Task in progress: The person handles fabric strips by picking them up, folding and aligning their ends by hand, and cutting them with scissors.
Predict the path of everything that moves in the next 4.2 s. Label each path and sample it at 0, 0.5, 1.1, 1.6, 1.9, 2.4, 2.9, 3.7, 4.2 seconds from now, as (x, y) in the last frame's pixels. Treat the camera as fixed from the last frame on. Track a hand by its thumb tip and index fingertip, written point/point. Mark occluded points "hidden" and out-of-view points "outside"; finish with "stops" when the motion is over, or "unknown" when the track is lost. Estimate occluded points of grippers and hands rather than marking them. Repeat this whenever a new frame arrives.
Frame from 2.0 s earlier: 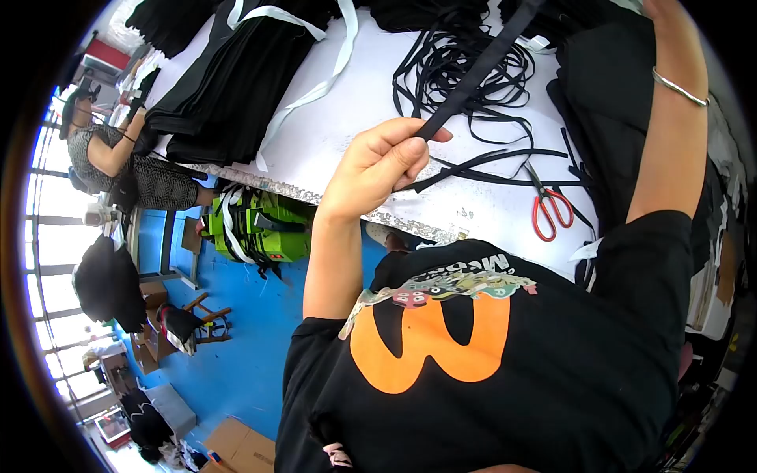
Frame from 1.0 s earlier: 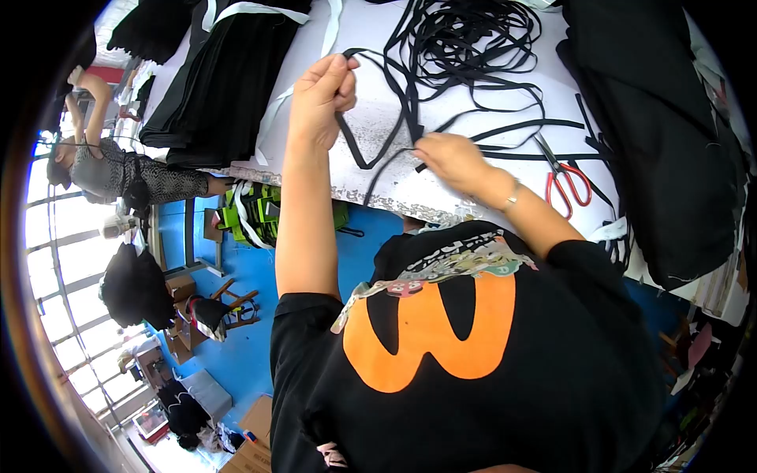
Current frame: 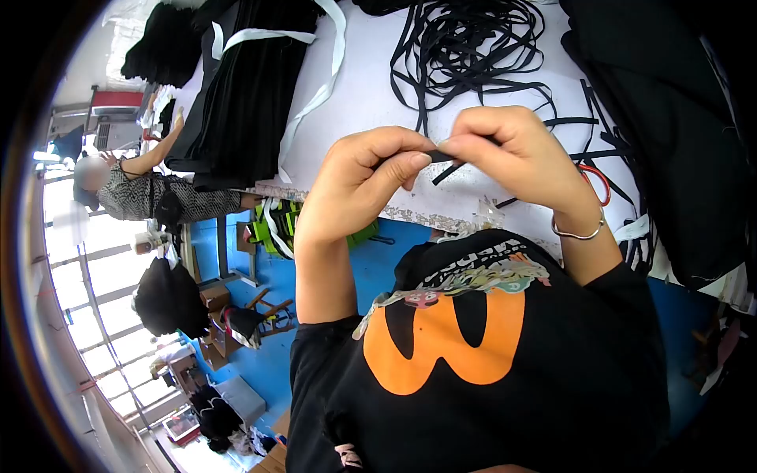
red-handled scissors: (591, 180) (591, 180) (591, 180) (591, 180) (591, 180) (591, 180) (576, 175) (639, 271) (544, 204)
long folded black fabric strip: (440, 155) (444, 161) (466, 143) (473, 136) (472, 137) (466, 145) (449, 151) (428, 148) (446, 105)
left hand: (423, 156)/(432, 153) (402, 167)/(409, 163) (340, 159)/(344, 158) (349, 153)/(352, 154) (346, 157)/(349, 159) (346, 160)/(349, 164) (348, 167)/(350, 169) (332, 137)/(337, 132) (344, 72)/(364, 66)
right hand: (447, 146)/(461, 156) (477, 144)/(476, 161) (576, 142)/(578, 154) (595, 125)/(591, 139) (595, 124)/(591, 137) (591, 123)/(589, 130) (592, 204)/(599, 188) (623, 294)/(649, 281) (564, 179)/(533, 243)

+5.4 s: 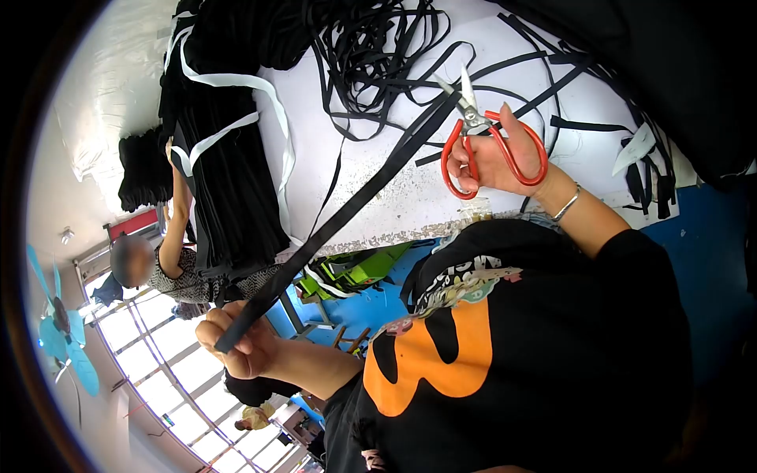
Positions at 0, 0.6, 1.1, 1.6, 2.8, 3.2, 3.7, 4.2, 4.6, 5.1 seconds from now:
red-handled scissors: (479, 130) (528, 123) (553, 131) (548, 134) (513, 222) stops
long folded black fabric strip: (349, 210) (371, 163) (385, 157) (389, 156) (268, 249) (228, 295) (232, 310) (252, 312) (254, 309) (258, 270)
left hand: (226, 349)/(227, 345) (246, 258)/(250, 252) (258, 248)/(261, 243) (264, 251)/(266, 246) (237, 261)/(239, 258) (217, 299)/(211, 299) (242, 315)/(215, 322) (258, 323)/(221, 313) (266, 328)/(232, 312) (208, 289)/(202, 286)
right hand: (511, 99)/(473, 161) (588, 165)/(508, 165) (626, 179)/(522, 174) (631, 179)/(527, 173) (466, 118)/(452, 74) (238, 299)/(235, 285) (258, 307)/(241, 311) (284, 306)/(282, 307) (286, 307)/(283, 309) (335, 276)/(317, 263)

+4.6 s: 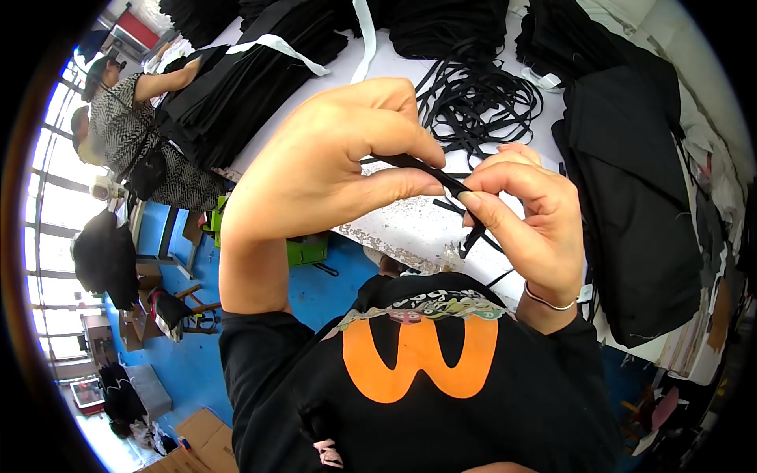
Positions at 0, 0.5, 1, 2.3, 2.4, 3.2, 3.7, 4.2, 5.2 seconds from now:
long folded black fabric strip: (438, 175) (421, 154) (404, 123) (430, 150) (441, 158) (422, 135) (475, 151) (491, 155) (498, 165)
left hand: (429, 199)/(438, 155) (372, 110)/(364, 100) (295, 45)/(281, 50) (258, 75)/(251, 78) (254, 79)/(248, 82) (368, 98)/(374, 83) (446, 147)/(463, 136) (461, 167)/(482, 143) (483, 178)/(483, 159)
right hand: (473, 201)/(471, 199) (449, 217)/(433, 197) (479, 194)/(467, 197) (531, 211)/(528, 207) (542, 217)/(538, 213) (540, 201)/(548, 171) (477, 168)/(490, 151) (509, 175)/(512, 171) (491, 179)/(496, 169)

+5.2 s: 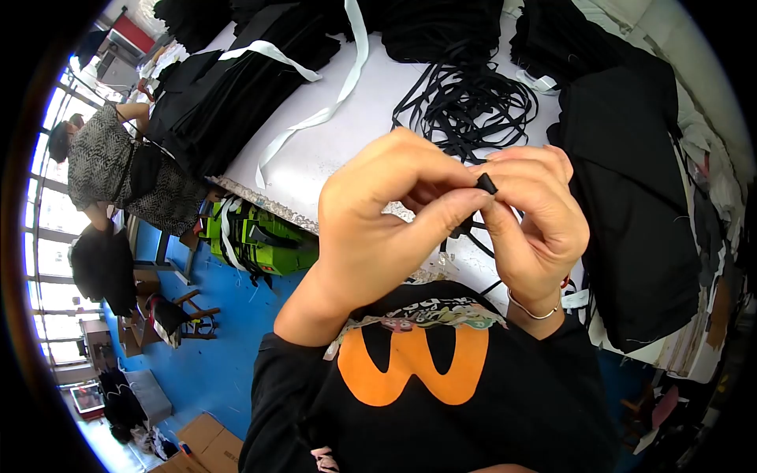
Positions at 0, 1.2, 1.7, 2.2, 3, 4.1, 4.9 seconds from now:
long folded black fabric strip: (485, 184) (475, 210) (495, 176) (437, 176) (422, 202) (423, 216) (441, 198)
left hand: (469, 198)/(468, 179) (455, 225)/(460, 188) (376, 240)/(364, 235) (411, 195)/(407, 167) (418, 211)/(408, 194) (420, 222)/(415, 213) (438, 207)/(431, 199)
right hand: (479, 197)/(482, 189) (463, 222)/(478, 214) (612, 123)/(610, 124) (452, 167)/(464, 176) (434, 210)/(443, 215) (428, 223)/(438, 221) (451, 191)/(443, 201)

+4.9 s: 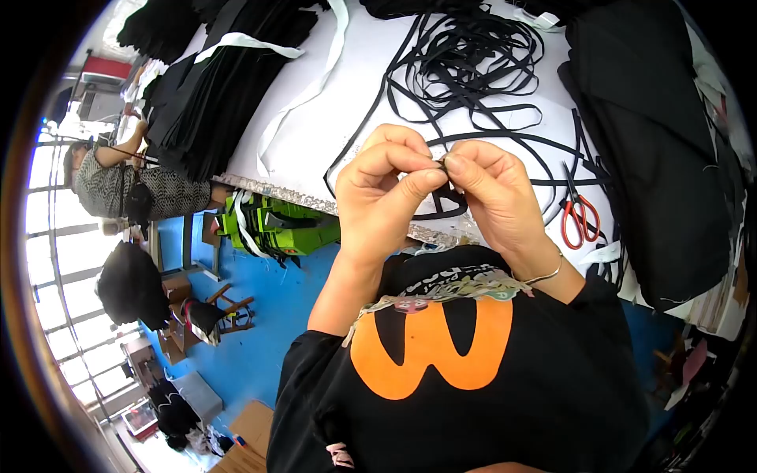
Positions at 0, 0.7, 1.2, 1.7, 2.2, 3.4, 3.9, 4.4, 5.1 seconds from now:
long folded black fabric strip: (442, 168) (467, 184) (469, 176) (478, 174) (399, 151) (512, 144) (503, 130) (483, 163) (504, 132)
left hand: (441, 179)/(430, 172) (455, 185)/(451, 174) (473, 202)/(469, 166) (467, 183)/(472, 178) (389, 153)/(407, 151) (450, 191)/(461, 204) (400, 204)/(412, 208) (433, 210)/(418, 144) (387, 193)/(401, 200)
right hand: (454, 158)/(446, 172) (480, 191)/(485, 171) (476, 183)/(483, 183) (493, 179)/(497, 173) (584, 238)/(591, 232) (592, 71)/(596, 85) (673, 58)/(664, 53) (541, 103)/(551, 110) (692, 71)/(691, 89)

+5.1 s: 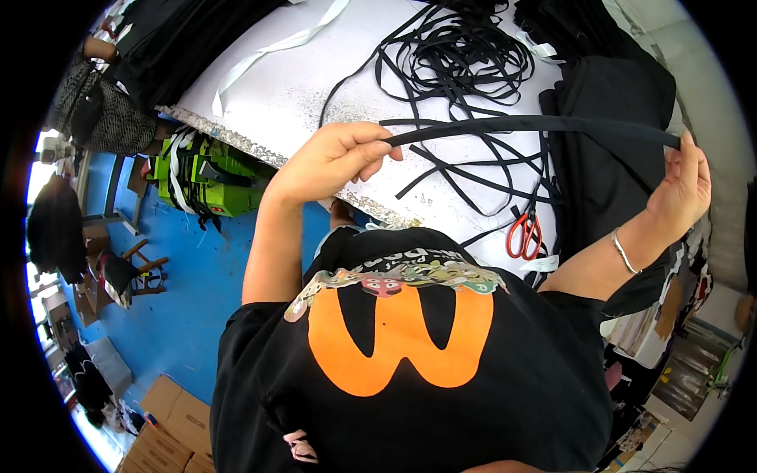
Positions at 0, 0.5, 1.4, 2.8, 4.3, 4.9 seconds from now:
long folded black fabric strip: (532, 123) (527, 107) (515, 130) (522, 130) (525, 146) (517, 133)
left hand: (387, 148)/(397, 160) (348, 114)/(355, 108) (352, 94)/(353, 91) (497, 135)/(523, 107) (522, 143)/(515, 130) (509, 144)/(508, 134)
right hand: (686, 134)/(681, 145) (694, 161)/(687, 178) (646, 204)/(641, 202) (532, 148)/(545, 143) (505, 153)/(527, 130) (519, 143)/(522, 135)

